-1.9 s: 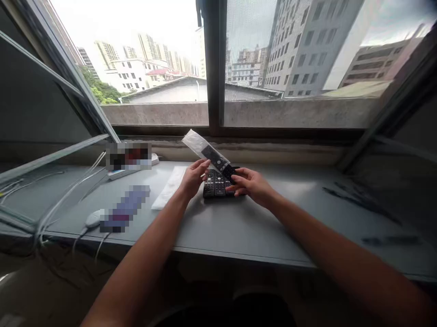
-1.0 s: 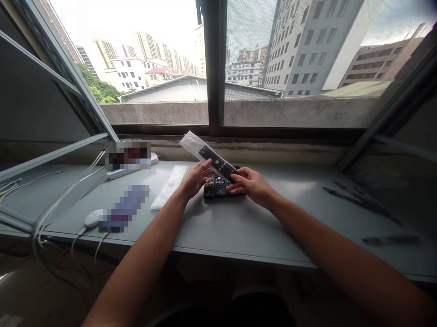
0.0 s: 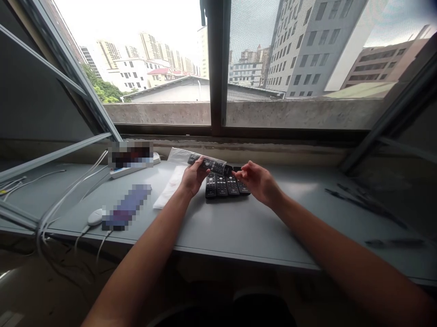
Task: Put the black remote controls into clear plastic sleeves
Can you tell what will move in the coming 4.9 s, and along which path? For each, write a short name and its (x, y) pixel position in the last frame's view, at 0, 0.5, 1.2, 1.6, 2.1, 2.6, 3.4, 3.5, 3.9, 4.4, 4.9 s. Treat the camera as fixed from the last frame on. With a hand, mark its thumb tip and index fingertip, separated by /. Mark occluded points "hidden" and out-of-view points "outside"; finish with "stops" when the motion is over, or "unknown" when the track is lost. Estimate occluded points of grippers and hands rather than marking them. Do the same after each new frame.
black remote control: (210, 165) (207, 165) (205, 165) (204, 165) (201, 166) (210, 166) (208, 165) (209, 165) (201, 166) stops
clear plastic sleeve: (198, 162) (201, 162) (201, 163) (199, 162) (198, 164) (209, 165) (205, 164) (206, 164) (202, 165) (204, 164) (208, 166)
left hand: (204, 157)/(204, 158) (216, 162)/(216, 160) (217, 163)/(218, 161) (213, 160)/(218, 158) (219, 164)/(224, 165) (213, 161)/(217, 160) (207, 158)/(208, 156) (208, 159)/(210, 157) (213, 162)/(215, 160) stops
right hand: (249, 161)/(245, 169) (247, 164)/(240, 172) (237, 171)/(235, 172) (233, 178)/(226, 169) (227, 184)/(223, 171) (236, 172)/(236, 168) (241, 166)/(235, 168) (239, 168)/(233, 169) (233, 176)/(224, 175) (233, 176)/(227, 164) (232, 179)/(223, 171)

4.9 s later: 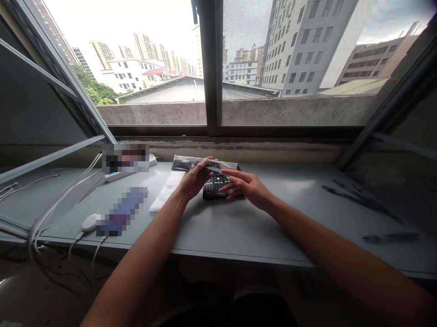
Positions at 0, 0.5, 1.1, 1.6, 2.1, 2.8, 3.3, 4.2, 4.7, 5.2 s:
black remote control: (197, 165) (198, 165) (214, 181) (218, 182) (225, 179) (214, 171) (242, 165) (250, 180) stops
clear plastic sleeve: (204, 166) (207, 166) (218, 186) (218, 182) (225, 179) (214, 170) (241, 164) (250, 179) stops
left hand: (207, 161)/(212, 158) (197, 155)/(200, 155) (216, 166)/(220, 167) (218, 165)/(218, 172) (229, 178)/(230, 183) (224, 171)/(224, 171) (210, 160)/(214, 163) (223, 181)/(223, 175) (217, 171)/(220, 173) (217, 170)/(220, 174)
right hand: (229, 179)/(220, 171) (240, 165)/(237, 164) (222, 200)/(222, 205) (219, 203)/(219, 210) (229, 188)/(232, 196) (223, 177)/(223, 171) (247, 172)/(246, 158) (250, 186)/(247, 185) (242, 201)/(236, 184) (244, 189)/(236, 178)

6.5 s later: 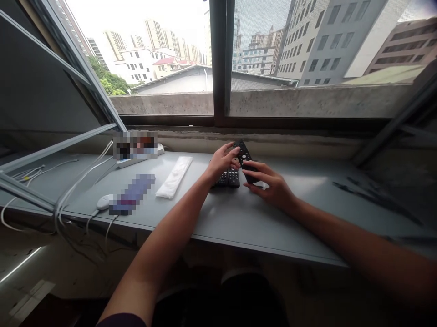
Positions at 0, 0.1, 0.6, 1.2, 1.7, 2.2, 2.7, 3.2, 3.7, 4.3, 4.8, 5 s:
black remote control: (247, 162) (249, 160) (252, 164) (251, 168) (244, 171) (242, 172) stops
clear plastic sleeve: (175, 176) (175, 176) (175, 176) (175, 174) (195, 151) (205, 154) (229, 162) (228, 162) (219, 156) (225, 157) (222, 160) (220, 160)
left hand: (241, 146)/(237, 143) (233, 144)/(234, 143) (190, 158)/(184, 158) (187, 163)/(184, 162) (195, 139)/(197, 140) (201, 140)/(204, 140) (215, 145)/(216, 144) (220, 145)/(227, 151) (224, 149)/(222, 152) (220, 143)/(228, 149) (204, 143)/(213, 142) (206, 144)/(216, 144)
right hand: (247, 184)/(242, 172) (249, 181)/(244, 169) (249, 179)/(244, 169) (247, 182)/(242, 172) (244, 186)/(238, 176) (243, 188)/(237, 176) (244, 188)/(238, 183) (246, 185)/(236, 181) (248, 182)/(239, 171) (245, 184)/(236, 171) (242, 194)/(234, 174) (243, 195)/(237, 166)

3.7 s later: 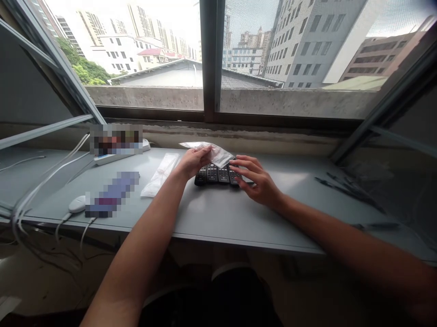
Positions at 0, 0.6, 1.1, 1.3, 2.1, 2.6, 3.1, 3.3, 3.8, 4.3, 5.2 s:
black remote control: (234, 172) (234, 172) (234, 172) (234, 172) (234, 172) (234, 172) (234, 172) (234, 172) (234, 171) (243, 161) (247, 158)
clear plastic sleeve: (209, 153) (215, 153) (212, 156) (210, 156) (211, 156) (217, 153) (210, 149) (198, 145) stops
left hand: (214, 146)/(212, 149) (210, 140)/(218, 146) (194, 140)/(203, 139) (195, 141)/(206, 141) (184, 137)/(198, 139) (217, 145)/(223, 143) (214, 145)/(215, 144) (197, 141)/(199, 142) stops
right hand: (238, 179)/(229, 168) (235, 182)/(226, 168) (232, 191)/(224, 171) (233, 192)/(228, 163) (232, 191)/(227, 163) (235, 188)/(229, 161) (238, 184)/(235, 157) (233, 184)/(231, 161) (233, 183)/(226, 172) (245, 165)/(241, 161) (249, 160)/(245, 160)

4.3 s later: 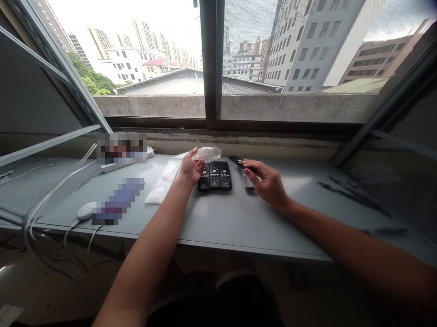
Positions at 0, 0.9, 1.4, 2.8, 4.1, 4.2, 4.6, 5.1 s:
black remote control: (245, 166) (249, 164) (251, 162) (250, 173) (244, 172) (244, 170) (250, 165) (254, 184)
right hand: (247, 170)/(243, 166) (252, 165)/(247, 165) (255, 158)/(246, 163) (252, 164)/(240, 165) (251, 171)/(241, 170) (250, 170)/(242, 168) (244, 174)/(244, 167) (242, 180)/(235, 170)

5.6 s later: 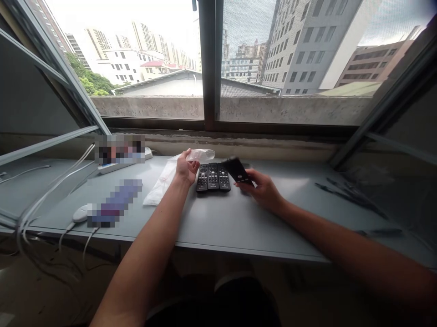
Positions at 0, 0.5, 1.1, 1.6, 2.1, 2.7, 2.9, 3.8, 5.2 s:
black remote control: (239, 174) (233, 176) (231, 175) (227, 170) (225, 169) (230, 162) (229, 161) (221, 166) (221, 167)
clear plastic sleeve: (194, 156) (193, 155) (204, 152) (208, 151) (212, 154) (223, 154) (218, 150) (216, 162) (224, 169)
left hand: (191, 149)/(193, 151) (194, 147)/(195, 145) (216, 153)/(214, 146) (221, 157)/(222, 149) (228, 165)/(230, 160) (230, 168)/(223, 175) (229, 167)/(223, 173) (229, 165)/(227, 169) (217, 152)/(221, 158)
right hand: (238, 184)/(238, 176) (240, 178)/(234, 180) (236, 181)/(232, 180) (231, 186)/(233, 188) (234, 184)/(237, 191) (237, 178)/(239, 186) (238, 178)/(240, 186) (232, 190)/(234, 178) (235, 182)/(238, 193)

